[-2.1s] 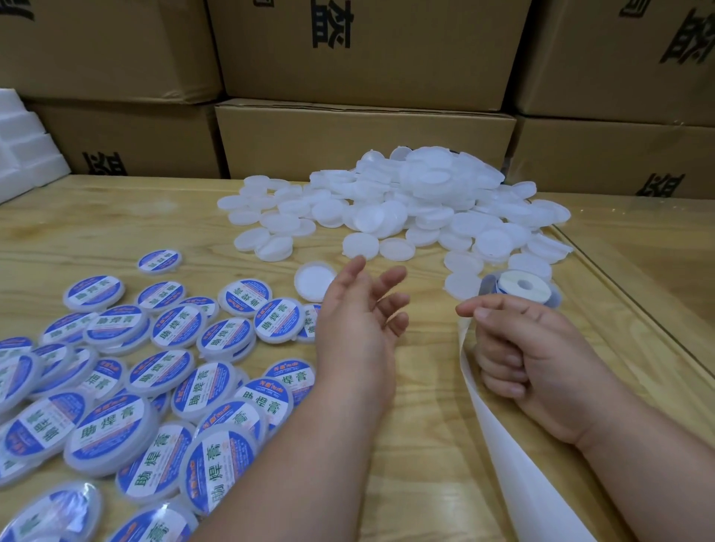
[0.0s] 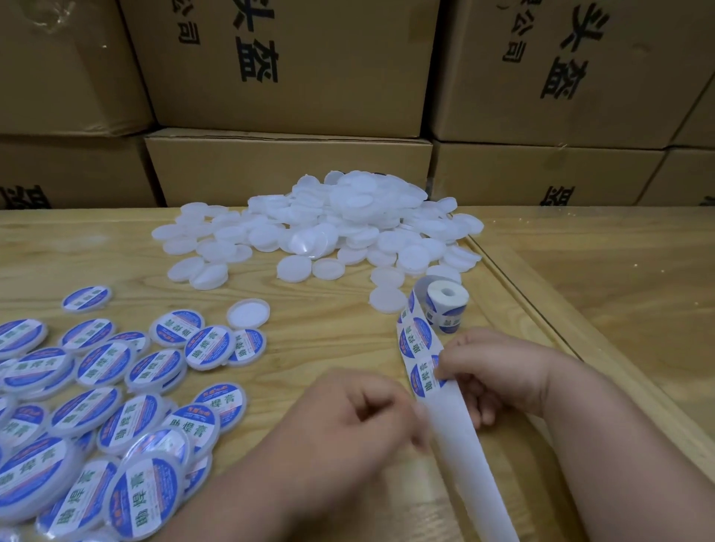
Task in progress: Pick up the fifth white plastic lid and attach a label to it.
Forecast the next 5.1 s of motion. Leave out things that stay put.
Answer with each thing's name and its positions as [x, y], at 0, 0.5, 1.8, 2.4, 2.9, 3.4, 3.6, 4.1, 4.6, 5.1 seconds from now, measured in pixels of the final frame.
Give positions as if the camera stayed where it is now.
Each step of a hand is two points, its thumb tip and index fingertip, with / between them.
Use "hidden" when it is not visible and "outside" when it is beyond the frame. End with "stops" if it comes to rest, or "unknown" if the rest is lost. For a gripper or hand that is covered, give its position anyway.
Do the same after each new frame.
white plastic lid: [388, 298] hidden [377, 348] [355, 334] [344, 333] [344, 337] [345, 337] [350, 318] [362, 327] [372, 332]
round blue and white label: [426, 377] [428, 378] [410, 345] [385, 334] [378, 335] [376, 342] [376, 344] [418, 302] [388, 327] [376, 333]
left hand: [422, 442]/[418, 462] [405, 309]/[410, 292] [424, 363]/[402, 331] [372, 335]/[382, 312] [357, 335]/[374, 313] [356, 330]/[379, 317] [357, 330]/[381, 318] [374, 296]/[358, 305] [357, 333]/[384, 304] [365, 334]/[397, 308]
right hand: [440, 381]/[441, 408] [441, 385]/[438, 413] [419, 359]/[414, 364] [408, 356]/[402, 345] [410, 333]/[404, 322] [399, 343]/[396, 334] [399, 343]/[394, 334] [431, 315]/[431, 320] [407, 333]/[405, 344] [397, 334]/[386, 347]

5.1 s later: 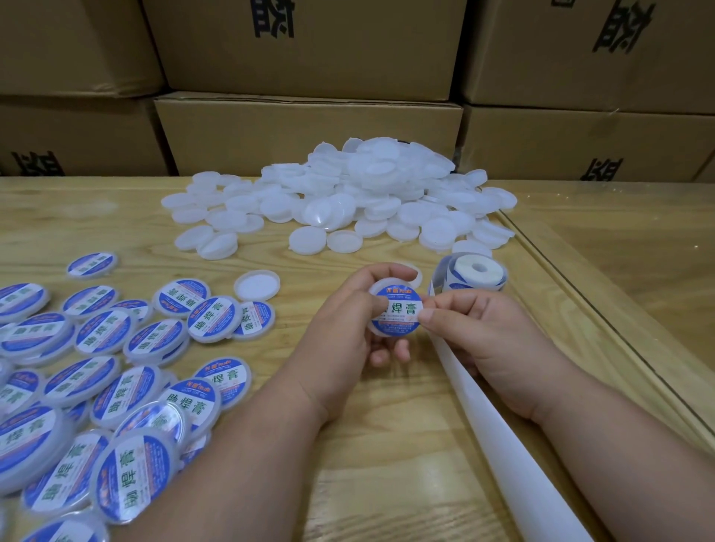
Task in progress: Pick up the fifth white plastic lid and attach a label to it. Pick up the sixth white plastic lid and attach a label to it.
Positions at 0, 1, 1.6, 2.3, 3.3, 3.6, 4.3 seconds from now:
white plastic lid: [392, 307] [358, 294] [292, 269] [239, 329] stops
white plastic lid: [410, 274] [410, 274] [410, 274] [399, 275] [410, 311] [410, 304] [396, 308]
round blue and white label: [397, 308] [360, 293] [292, 268] [239, 328] stops
left hand: [384, 310]/[422, 281] [378, 252]/[393, 261] [323, 258]/[325, 249] [405, 312]/[413, 260] [422, 323]/[415, 318] [414, 311]/[410, 322] [428, 302]/[421, 273]
right hand: [420, 312]/[407, 327] [445, 307]/[420, 304] [452, 302]/[438, 305] [429, 294]/[436, 321] [420, 298]/[435, 323] [431, 312]/[441, 331] [425, 314]/[415, 317]

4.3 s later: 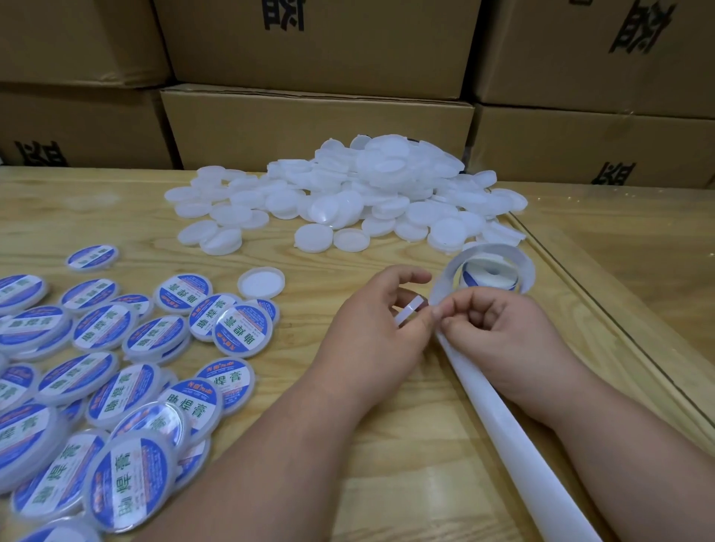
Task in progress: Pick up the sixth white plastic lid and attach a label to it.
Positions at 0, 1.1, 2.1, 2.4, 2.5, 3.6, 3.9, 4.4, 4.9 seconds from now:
white plastic lid: [409, 311] [402, 305] [367, 287] [363, 285] [369, 288] [381, 290] [390, 293] [394, 295] [359, 274]
round blue and white label: hidden hidden [408, 296] [411, 288] [417, 293] [410, 297] [401, 295] [397, 296] [359, 273]
left hand: [440, 305]/[433, 274] [438, 304]/[435, 274] [381, 295]/[400, 276] [379, 293]/[398, 275] [386, 295]/[406, 277] [364, 258]/[398, 260] [383, 281]/[405, 264] [392, 290]/[423, 267] [396, 272]/[376, 244]
right hand: [436, 318]/[426, 320] [442, 322]/[432, 307] [480, 326]/[452, 305] [466, 300]/[469, 299] [457, 300]/[460, 293] [489, 299]/[426, 309] [489, 304]/[422, 310] [485, 304]/[419, 312] [540, 268]/[469, 242]

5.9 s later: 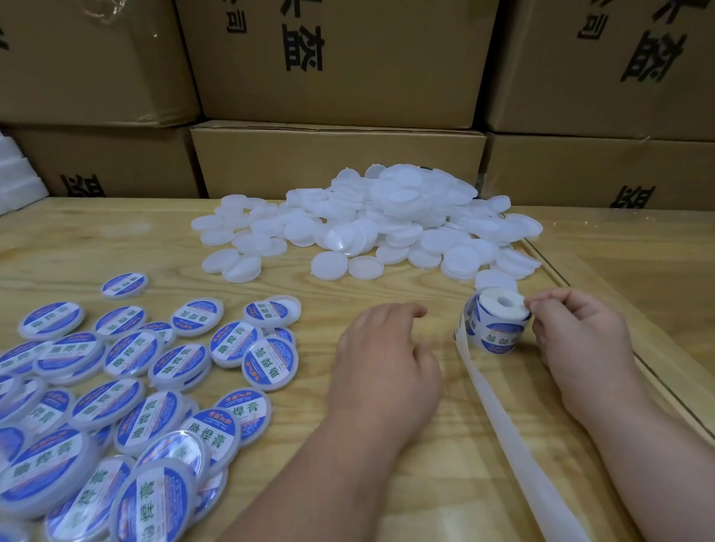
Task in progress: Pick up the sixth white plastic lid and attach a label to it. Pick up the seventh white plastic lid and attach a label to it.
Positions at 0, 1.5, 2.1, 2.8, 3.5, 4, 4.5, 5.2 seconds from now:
label roll with trailing backing strip: [499, 320] [499, 320] [506, 335] [508, 335] [510, 336] stops
white plastic lid: [330, 265] [375, 345] [398, 361] [400, 362] [400, 367] [402, 371] [398, 369] [373, 349]
round blue and white label: hidden hidden hidden hidden [448, 362] [446, 366] [443, 366] [426, 348]
left hand: [419, 343]/[427, 303] [402, 351]/[379, 298] [417, 358]/[434, 348] [439, 362]/[438, 333] [438, 362]/[438, 337] [439, 361]/[442, 342] [431, 358]/[439, 344] [402, 337]/[420, 325]
right hand: [536, 302]/[524, 302] [535, 334]/[521, 342] [456, 402]/[461, 411] [469, 407]/[427, 368] [446, 405]/[428, 380] [462, 389]/[438, 384] [452, 383]/[444, 379] [457, 352]/[452, 337]

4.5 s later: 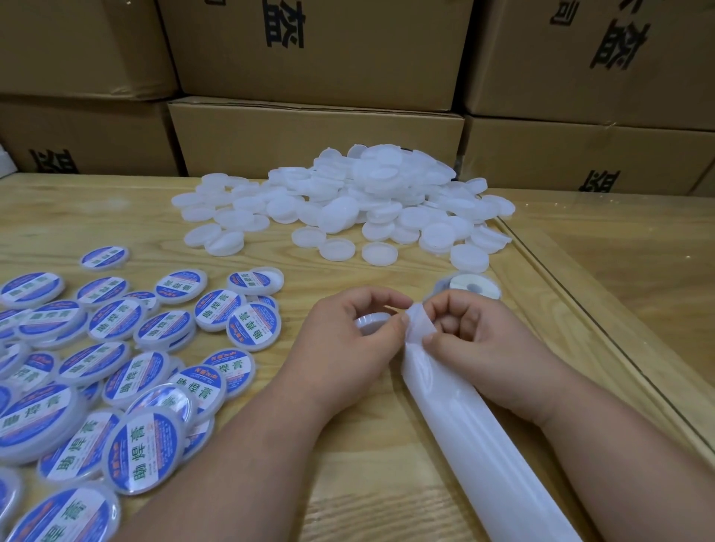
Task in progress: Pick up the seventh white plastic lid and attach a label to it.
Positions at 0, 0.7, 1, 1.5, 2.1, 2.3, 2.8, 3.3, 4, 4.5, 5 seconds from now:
white plastic lid: [373, 322] [350, 305] [351, 305] [366, 308] [375, 313] [376, 314] [379, 315] [357, 297] [281, 275] [283, 293] [286, 313]
round blue and white label: [416, 322] [400, 306] [402, 304] [420, 294] [385, 313] [382, 314] [383, 316] [357, 297] [281, 274] [284, 292] [286, 311]
left hand: [405, 316]/[412, 302] [379, 297]/[394, 284] [380, 297]/[395, 287] [346, 291]/[374, 273] [362, 305]/[390, 280] [363, 306]/[391, 281] [375, 313]/[398, 283] [390, 286]/[372, 265] [300, 280]/[245, 252] [304, 277]/[240, 242] [390, 295]/[389, 248]
right hand: [423, 337]/[416, 333] [428, 308]/[423, 293] [421, 312]/[423, 304] [442, 300]/[458, 312] [404, 316]/[407, 326] [402, 319]/[405, 328] [403, 318]/[405, 327] [418, 301]/[412, 304] [516, 277]/[501, 268] [514, 278]/[498, 267] [505, 282]/[494, 287]

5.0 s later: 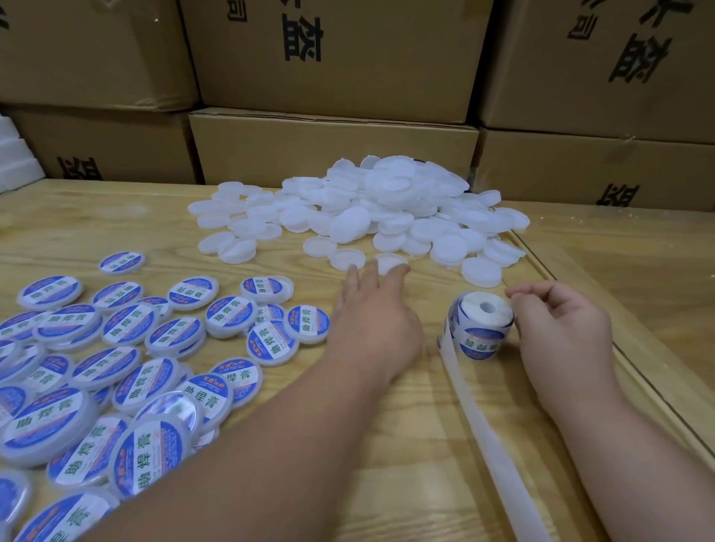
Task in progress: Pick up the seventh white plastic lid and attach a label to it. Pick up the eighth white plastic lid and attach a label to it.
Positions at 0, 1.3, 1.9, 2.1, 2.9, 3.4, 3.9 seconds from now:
label roll with trailing backing strip: [483, 324] [488, 305] [487, 309] [487, 307] [466, 318] hidden hidden
white plastic lid: [347, 259] hidden hidden [379, 313] [375, 316] [356, 303] [357, 305]
white plastic lid: [391, 264] [411, 345] stops
left hand: [401, 307]/[401, 260] [409, 360]/[412, 286] [380, 277]/[412, 282] [426, 305]/[408, 296] [389, 317]/[410, 304] [372, 312]/[393, 298] [376, 314]/[400, 302]
right hand: [519, 299]/[508, 303] [454, 312]/[477, 362] [435, 343]/[456, 366] [430, 343]/[438, 353] [467, 357]/[438, 331] [437, 335]/[430, 320] [432, 333]/[427, 327]

